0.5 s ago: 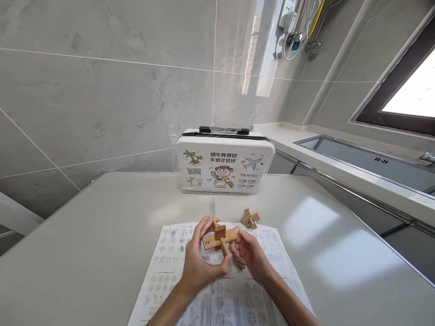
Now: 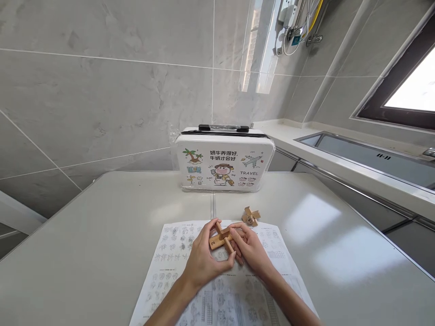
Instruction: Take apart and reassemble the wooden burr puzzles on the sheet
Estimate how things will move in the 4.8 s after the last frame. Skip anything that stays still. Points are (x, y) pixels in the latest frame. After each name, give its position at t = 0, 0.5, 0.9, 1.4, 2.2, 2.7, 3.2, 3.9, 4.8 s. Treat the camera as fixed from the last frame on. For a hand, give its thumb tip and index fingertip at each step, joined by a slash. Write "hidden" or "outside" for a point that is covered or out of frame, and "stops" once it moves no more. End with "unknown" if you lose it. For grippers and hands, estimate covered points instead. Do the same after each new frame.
dark wooden slat with narrow notch: (217, 241) (218, 240) (218, 241) (218, 242) (217, 241) (214, 240) (213, 239) (215, 223) (218, 221)
dark wooden slat with closed slot: (228, 244) (227, 243) (228, 244) (226, 242) (225, 244) (224, 243) (223, 241) (224, 220) (228, 220)
left hand: (230, 254)/(220, 220) (229, 251)/(221, 218) (231, 252)/(221, 219) (229, 255)/(224, 219) (230, 253)/(221, 218) (230, 255)/(223, 222) (230, 254)/(222, 221) (220, 234)/(222, 242) (218, 236)/(224, 236)
right hand: (230, 228)/(227, 232) (229, 228)/(227, 232) (230, 227)/(229, 232) (231, 228)/(229, 232) (230, 231)/(228, 235) (231, 232)/(231, 240) (230, 232)/(227, 236) (230, 233)/(231, 239) (228, 234)/(233, 248)

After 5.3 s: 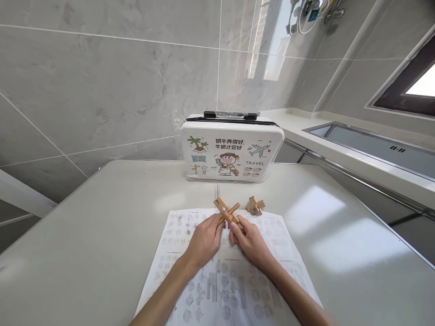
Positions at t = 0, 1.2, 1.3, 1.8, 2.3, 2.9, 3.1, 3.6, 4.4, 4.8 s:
dark wooden slat with C-shaped notch: (226, 216) (225, 218) (224, 218) (198, 199) (177, 201) (178, 214) stops
dark wooden slat with narrow notch: (222, 206) (210, 222) (210, 222) (220, 211) (225, 208) (224, 209) (223, 210) (221, 211) (220, 216) (221, 216)
dark wooden slat with closed slot: (233, 209) (217, 216) (217, 216) (226, 217) (228, 213) (227, 215) (226, 215) (224, 217) (228, 220) (226, 222)
left hand: (222, 224)/(230, 222) (224, 230)/(215, 199) (221, 229)/(216, 200) (192, 201)/(197, 195) (185, 210)/(171, 192) (184, 222)/(179, 205) (179, 223)/(176, 207) (177, 225)/(179, 206) (222, 235)/(224, 242) (220, 233)/(220, 243)
right hand: (230, 222)/(234, 235) (220, 239)/(232, 248) (219, 241)/(233, 248) (227, 226)/(236, 240) (228, 222)/(233, 235) (228, 222)/(233, 236) (227, 223)/(232, 236) (226, 224)/(235, 238) (225, 231)/(232, 240) (225, 232)/(226, 219)

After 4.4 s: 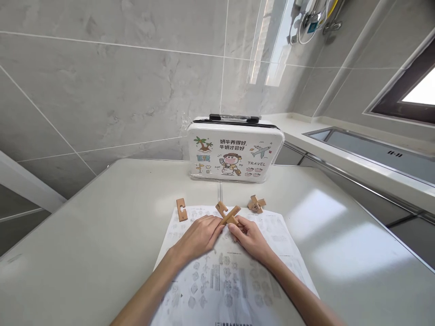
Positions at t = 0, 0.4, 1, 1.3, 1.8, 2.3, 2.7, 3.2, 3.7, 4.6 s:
dark wooden slat with narrow notch: (224, 211) (224, 210) (226, 218) (223, 223) (225, 224) (225, 224) (228, 227) (229, 226) (223, 217) (217, 218)
dark wooden slat with closed slot: (231, 215) (229, 216) (234, 221) (231, 225) (236, 223) (233, 223) (239, 224) (241, 223) (236, 218) (233, 221)
left hand: (225, 228)/(228, 234) (224, 226)/(224, 236) (224, 227)/(227, 209) (222, 227)/(231, 219) (225, 229)/(228, 226) (221, 228)/(226, 229) (230, 235)/(224, 237) (228, 232)/(226, 232) (221, 222)/(220, 225) (217, 220)/(216, 216)
right hand: (228, 224)/(234, 234) (229, 224)/(229, 214) (233, 219)/(230, 215) (234, 219)/(226, 219) (235, 217)/(229, 220) (235, 222)/(229, 219) (237, 217)/(234, 219) (237, 216)/(232, 219) (236, 214)/(233, 205) (234, 222)/(231, 213)

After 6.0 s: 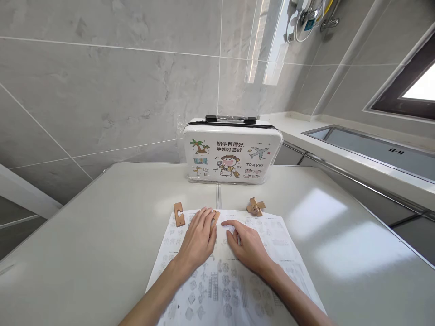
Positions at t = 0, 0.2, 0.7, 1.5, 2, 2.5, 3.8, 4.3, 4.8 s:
dark wooden slat with closed slot: (215, 217) (204, 215) (194, 210) (189, 216) stops
light notched wooden block: (254, 207) (254, 207) (254, 207) (254, 207) (254, 207) (253, 207) (223, 228) (218, 229) (219, 231)
light notched wooden block: (260, 206) (260, 206) (260, 206) (260, 206) (260, 206) (260, 206) (227, 231) stops
light notched wooden block: (252, 201) (252, 201) (252, 201) (252, 201) (252, 201) (251, 201) (228, 223) (218, 223) (219, 222)
left hand: (215, 227)/(219, 213) (206, 221)/(209, 209) (195, 216)/(199, 206) (221, 237)/(229, 220) (222, 237)/(228, 221) (222, 237)/(229, 222) (226, 240)/(229, 219) (222, 242)/(227, 221) (228, 245)/(224, 221)
right hand: (230, 232)/(223, 228) (230, 232)/(223, 229) (230, 232)/(224, 231) (230, 232)/(223, 231) (230, 230)/(225, 226) (240, 214)/(249, 204) (237, 231)/(238, 239) (225, 239)/(223, 254) (223, 237)/(227, 248)

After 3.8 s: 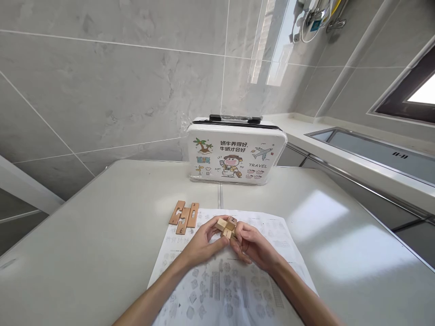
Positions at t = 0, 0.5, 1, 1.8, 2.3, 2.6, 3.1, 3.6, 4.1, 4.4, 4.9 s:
light notched wooden block: (226, 227) (220, 228) (222, 230) (220, 222) (218, 221) (221, 224) stops
light notched wooden block: (230, 222) (221, 222) (222, 221) (218, 215) (218, 214) (222, 217) (225, 220) (225, 220) (226, 217) (235, 211) (231, 218)
left hand: (229, 239)/(231, 219) (225, 242)/(229, 221) (231, 245)/(226, 220) (231, 232)/(222, 216) (228, 228)/(220, 212) (229, 231)/(222, 213) (229, 233)/(224, 214) (231, 236)/(225, 214) (229, 232)/(220, 213) (225, 230)/(214, 216) (227, 235)/(219, 218)
right hand: (239, 231)/(240, 239) (227, 238)/(225, 253) (225, 236)/(229, 247) (225, 229)/(225, 223) (227, 228)/(227, 229) (231, 229)/(232, 227) (228, 234)/(226, 225) (230, 230)/(227, 222) (232, 226)/(230, 223) (239, 219)/(240, 221) (236, 225)/(237, 225)

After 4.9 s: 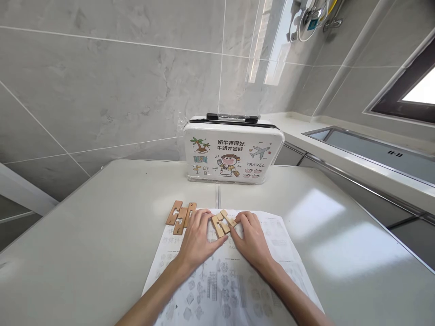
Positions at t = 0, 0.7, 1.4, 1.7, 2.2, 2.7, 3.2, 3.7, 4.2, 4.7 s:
light notched wooden block: (217, 226) (208, 230) (195, 223) (192, 223) stops
light notched wooden block: (225, 227) (213, 227) (201, 223) (198, 224) stops
light notched wooden block: (228, 218) (219, 225) (207, 230) (203, 230) stops
left hand: (224, 235)/(217, 218) (216, 235)/(218, 211) (172, 205)/(171, 195) (169, 203)/(168, 200) (168, 203)/(168, 202) (170, 203)/(170, 203) (170, 203)/(170, 204) (171, 203)/(172, 203) (184, 214)/(184, 200) (187, 216)/(190, 199)
right hand: (234, 225)/(235, 225) (227, 237)/(217, 223) (217, 244)/(202, 229) (217, 242)/(202, 232) (234, 234)/(227, 236) stops

